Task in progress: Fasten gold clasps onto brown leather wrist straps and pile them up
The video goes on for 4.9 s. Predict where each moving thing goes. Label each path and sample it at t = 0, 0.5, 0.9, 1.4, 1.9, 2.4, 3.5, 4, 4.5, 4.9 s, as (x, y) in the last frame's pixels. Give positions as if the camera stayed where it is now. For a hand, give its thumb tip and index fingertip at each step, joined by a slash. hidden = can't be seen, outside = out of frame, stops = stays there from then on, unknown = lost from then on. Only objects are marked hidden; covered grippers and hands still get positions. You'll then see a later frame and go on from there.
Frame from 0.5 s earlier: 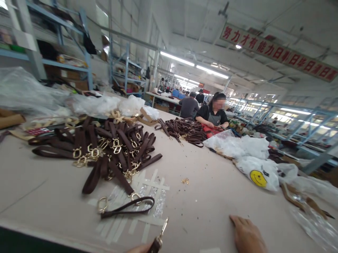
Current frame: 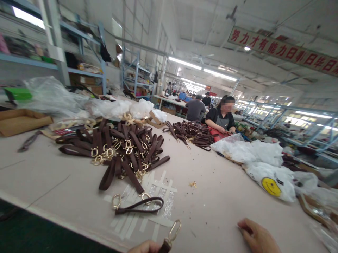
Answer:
brown leather wrist strap with gold clasp: hidden (169, 248) (170, 243) (169, 238) (170, 239) (168, 244) outside outside hidden hidden
brown leather wrist strap with gold clasp: (139, 206) (139, 206) (139, 206) (139, 206) (139, 206) (139, 206) (139, 206) (141, 207) (154, 195) (160, 199)
right hand: (243, 227)/(238, 228) (221, 229)/(222, 226) (195, 233)/(200, 227) (200, 240)/(196, 231) (196, 234)/(194, 229) (177, 251)/(176, 252) outside/(194, 246) outside outside/(242, 247) (196, 195)/(195, 189)

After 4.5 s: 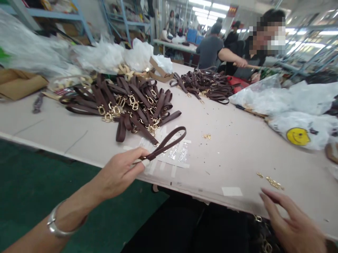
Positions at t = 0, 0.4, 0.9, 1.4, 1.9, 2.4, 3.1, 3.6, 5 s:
brown leather wrist strap with gold clasp: (165, 145) (173, 148) (183, 153) (190, 160) (201, 164) (185, 161) (195, 169) (203, 172) (206, 175)
left hand: (146, 161)/(151, 160) (167, 167)/(169, 166) (180, 175)/(185, 167) (182, 184)/(189, 173) (190, 189)/(194, 176) (179, 180)/(181, 172) (187, 188)/(186, 180) (190, 189)/(188, 184) (189, 201)/(197, 195)
right hand: (253, 193)/(252, 183) (208, 145)/(207, 140) (190, 169)/(192, 166) (183, 181)/(183, 181) (192, 184)/(196, 183) (264, 173)/(262, 169) (260, 175)/(256, 171) (254, 176)/(255, 174) (196, 193)/(207, 181)

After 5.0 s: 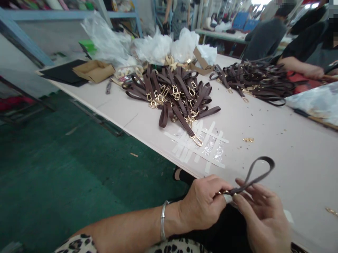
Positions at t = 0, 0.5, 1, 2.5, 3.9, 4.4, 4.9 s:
brown leather wrist strap with gold clasp: (184, 124) (181, 120) (184, 123) (207, 146) (241, 175) (223, 160) (227, 161)
left hand: (226, 198)/(236, 195) (191, 131)/(191, 131) (186, 136)/(185, 133) (206, 166)/(201, 163) unknown

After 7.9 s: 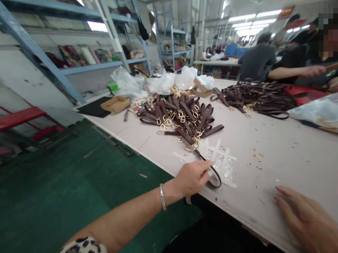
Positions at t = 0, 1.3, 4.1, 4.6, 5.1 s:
brown leather wrist strap with gold clasp: (208, 167) (232, 175) hidden hidden hidden
left hand: (205, 171)/(212, 165) (235, 196)/(235, 178) unknown

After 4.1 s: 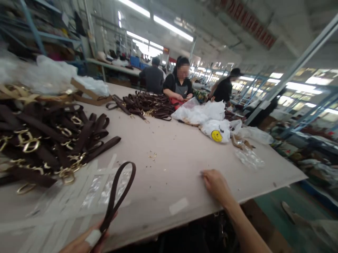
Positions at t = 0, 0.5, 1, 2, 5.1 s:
right hand: (206, 177)/(201, 174) (203, 173)/(196, 174) (197, 169)/(193, 169) (170, 169)/(170, 168) unknown

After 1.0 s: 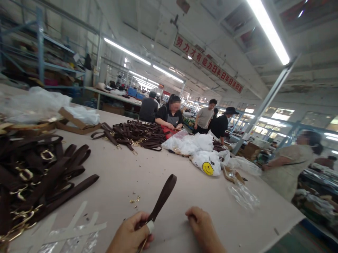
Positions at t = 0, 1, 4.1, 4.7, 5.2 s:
right hand: (192, 218)/(186, 218) (158, 223)/(158, 221) unknown

